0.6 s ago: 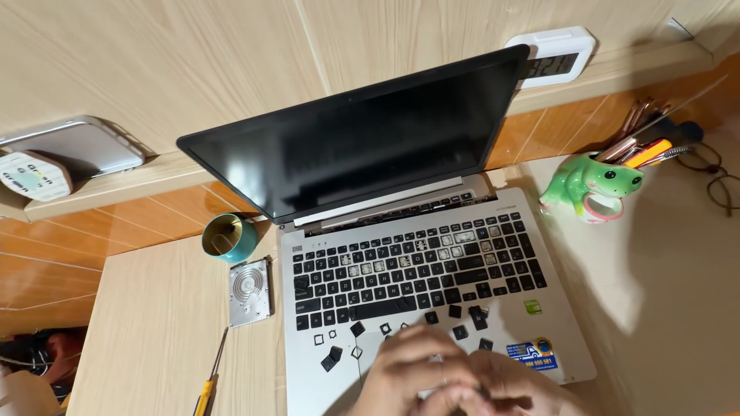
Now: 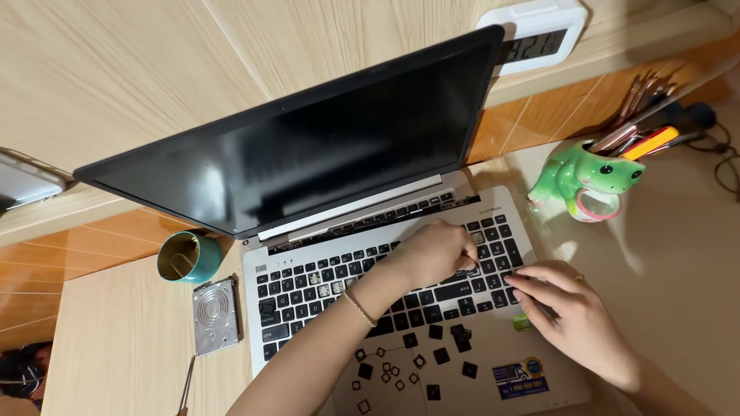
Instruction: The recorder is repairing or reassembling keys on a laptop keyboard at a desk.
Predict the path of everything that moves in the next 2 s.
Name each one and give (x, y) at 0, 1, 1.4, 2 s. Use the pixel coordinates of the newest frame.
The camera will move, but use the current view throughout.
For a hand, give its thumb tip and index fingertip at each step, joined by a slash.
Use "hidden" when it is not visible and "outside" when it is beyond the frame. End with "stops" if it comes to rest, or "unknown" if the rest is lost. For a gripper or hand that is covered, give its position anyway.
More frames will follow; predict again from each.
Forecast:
left hand: (470, 264)/(474, 265) (471, 262)/(470, 257) (484, 257)/(476, 245) (401, 310)/(408, 293)
right hand: (519, 295)/(510, 278) (506, 300)/(486, 275) (505, 302)/(490, 280) (487, 307)/(474, 272)

